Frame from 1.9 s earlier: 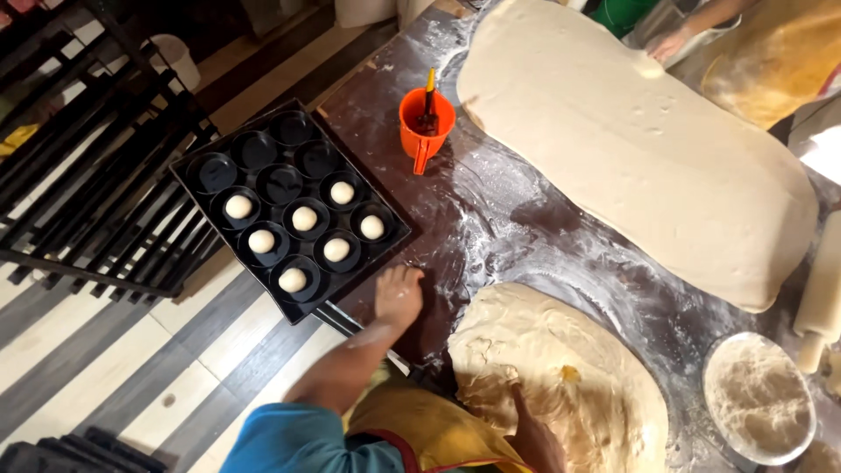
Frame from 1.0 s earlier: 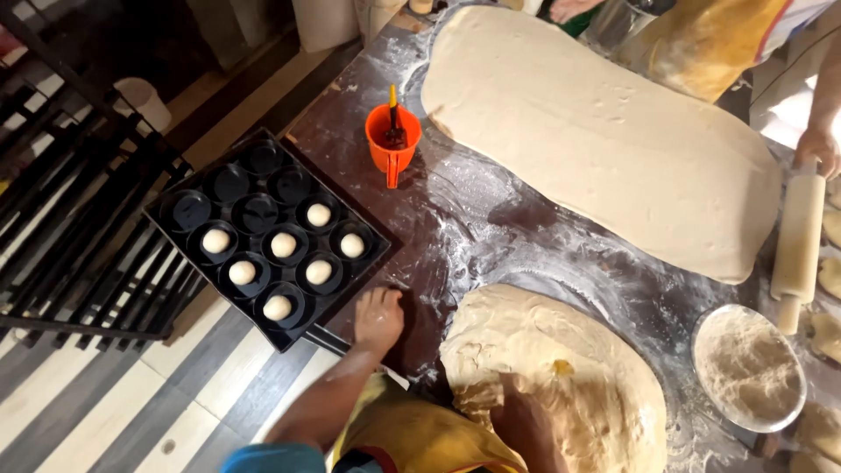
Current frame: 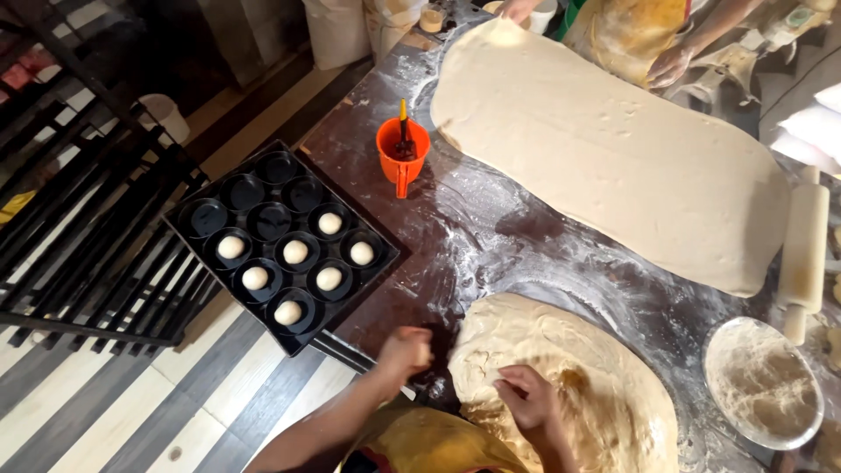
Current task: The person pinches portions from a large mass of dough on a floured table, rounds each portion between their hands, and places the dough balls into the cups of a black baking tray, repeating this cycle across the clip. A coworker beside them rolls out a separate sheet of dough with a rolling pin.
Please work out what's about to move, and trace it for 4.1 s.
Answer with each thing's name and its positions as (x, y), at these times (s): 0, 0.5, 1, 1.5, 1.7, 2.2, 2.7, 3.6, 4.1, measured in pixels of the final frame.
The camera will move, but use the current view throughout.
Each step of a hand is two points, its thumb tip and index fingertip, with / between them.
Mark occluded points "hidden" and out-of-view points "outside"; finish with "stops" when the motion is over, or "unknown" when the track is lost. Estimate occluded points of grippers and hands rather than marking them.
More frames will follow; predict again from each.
left hand: (424, 340)/(425, 336) (480, 373)/(484, 371) (400, 357)/(398, 329) (398, 340)/(399, 336) (408, 310)/(405, 305) (411, 321)/(409, 320) (411, 336)/(412, 330) (451, 357)/(457, 350) (429, 353)/(429, 342)
right hand: (501, 385)/(504, 373) (481, 383)/(486, 380) (521, 378)/(521, 368) (523, 383)/(529, 378) (512, 383)/(516, 378) (511, 381)/(515, 372) (509, 383)/(511, 372) (467, 376)/(467, 360) (519, 367)/(516, 363)

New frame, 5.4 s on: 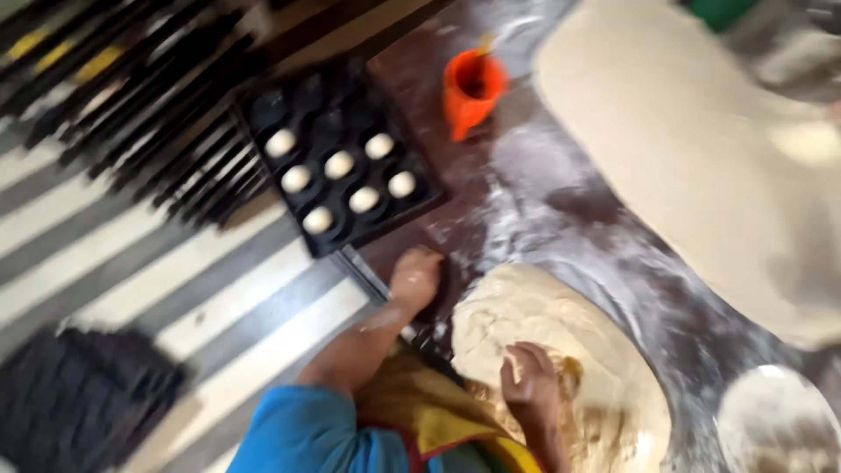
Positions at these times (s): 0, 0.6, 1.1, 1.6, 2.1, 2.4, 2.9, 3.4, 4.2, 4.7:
small round dough ball: (280, 143) (280, 143) (280, 143) (278, 132) (365, 193) hidden hidden hidden hidden hidden
left hand: (429, 267)/(435, 258) (400, 293)/(412, 291) (334, 133)/(336, 117) (297, 151)/(295, 137) (379, 220)/(384, 204) (406, 295)/(409, 282) (407, 288)/(415, 283) (416, 266)/(421, 259) (374, 258)/(377, 256) (300, 141)/(296, 133)
right hand: (506, 367)/(508, 355) (444, 298)/(449, 284) (416, 269)/(434, 248) (414, 269)/(431, 248) (423, 280)/(429, 260) (440, 329)/(441, 316) (457, 366)/(456, 348) (446, 351)/(445, 337) (412, 304)/(419, 314) (417, 305)/(422, 315)

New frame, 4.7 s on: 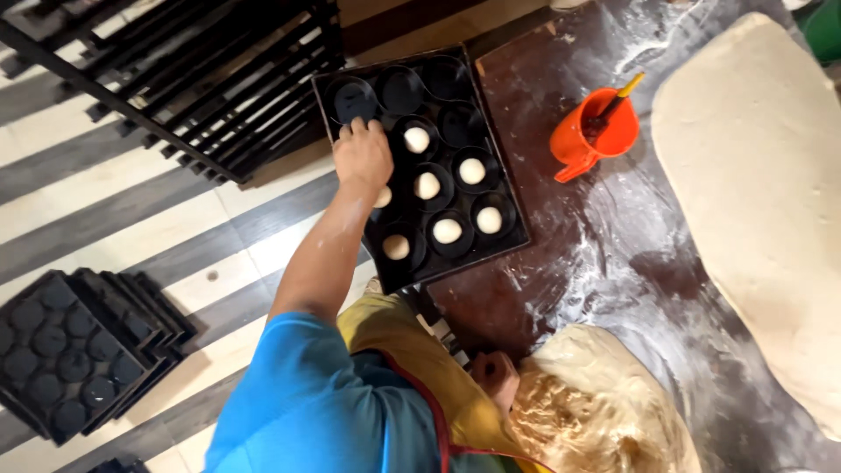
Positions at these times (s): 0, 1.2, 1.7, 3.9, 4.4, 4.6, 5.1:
left hand: (385, 148)/(382, 137) (483, 352)/(492, 346) (496, 323)/(503, 320) (491, 327)/(500, 322) (507, 308)/(509, 303) (489, 339)/(505, 333) (445, 203)/(440, 184)
right hand: (485, 346)/(488, 357) (512, 368)/(512, 371) (504, 376)/(504, 376) (578, 449)/(579, 440) (489, 370)/(487, 374) (489, 367)/(487, 371) (500, 371)/(498, 372)

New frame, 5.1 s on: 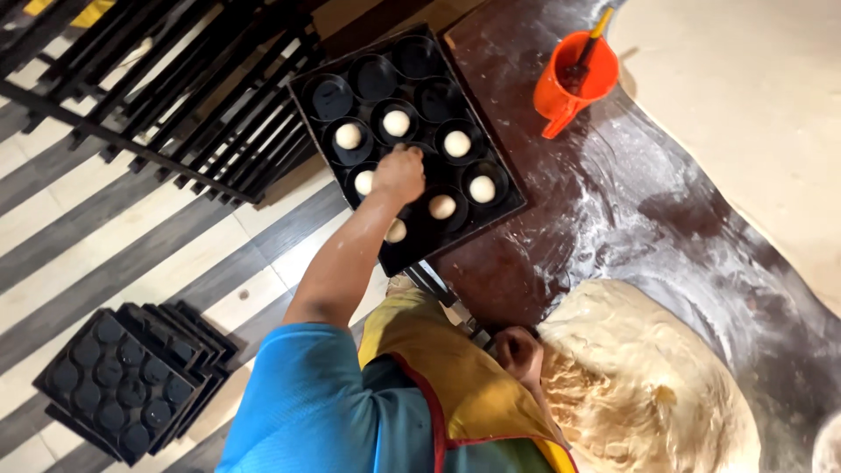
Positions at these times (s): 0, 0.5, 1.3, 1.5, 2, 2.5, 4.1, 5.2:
small round dough ball: hidden hidden hidden hidden (574, 374) (610, 419) hidden hidden
left hand: (424, 178)/(417, 160) (432, 183)/(425, 162) (505, 358)/(497, 356) (520, 363)/(528, 343) (571, 377)/(591, 349) (539, 341)/(583, 307) (495, 289)/(509, 269) (522, 281)/(525, 277)
right hand: (502, 334)/(501, 336) (494, 346)/(492, 343) (536, 333)/(550, 315) (545, 335)/(550, 329) (581, 378)/(594, 381) (631, 433)/(644, 426) (582, 375)/(604, 359) (550, 343)/(553, 347)

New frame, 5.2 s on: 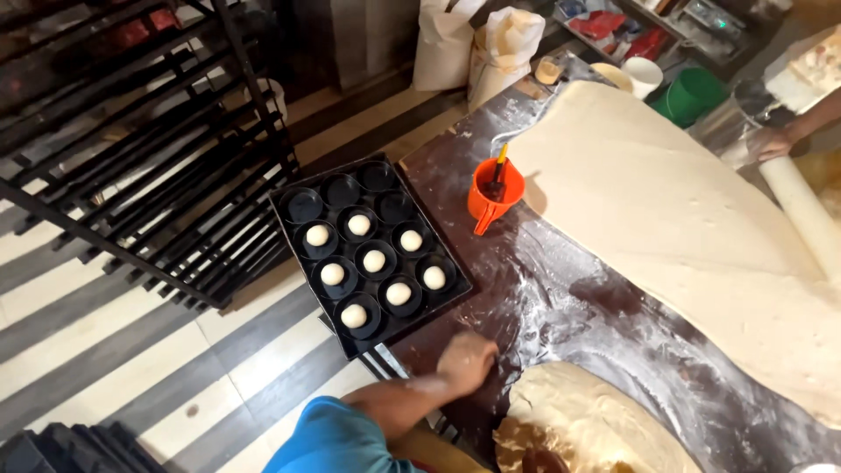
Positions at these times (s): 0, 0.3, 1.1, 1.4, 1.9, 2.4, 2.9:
left hand: (486, 364)/(489, 360) (458, 349)/(465, 344) (451, 369)/(453, 367) (474, 380)/(481, 373) (463, 372)/(465, 372) (433, 371)/(441, 364) (407, 207)/(411, 194)

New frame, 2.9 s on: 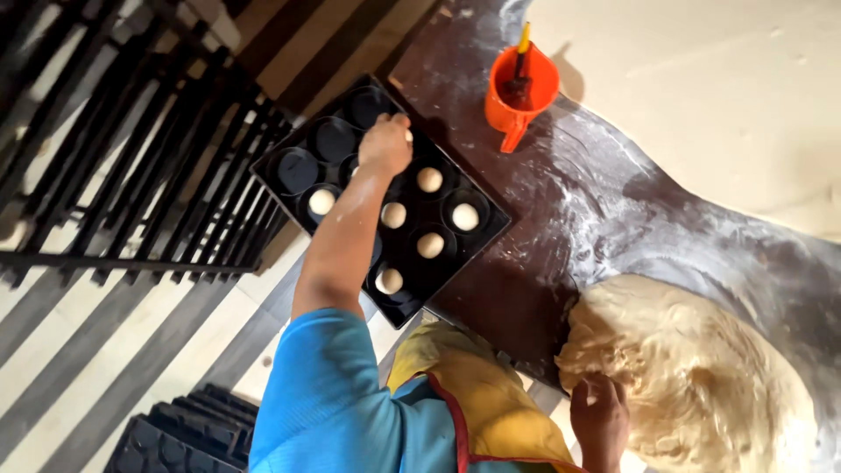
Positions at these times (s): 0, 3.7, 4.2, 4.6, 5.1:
small dough portion: hidden hidden (618, 409) (575, 386) (509, 318)
left hand: (405, 143)/(406, 124) outside/(713, 436) (620, 448)/(647, 391) (579, 370)/(581, 366) (530, 295)/(533, 279)

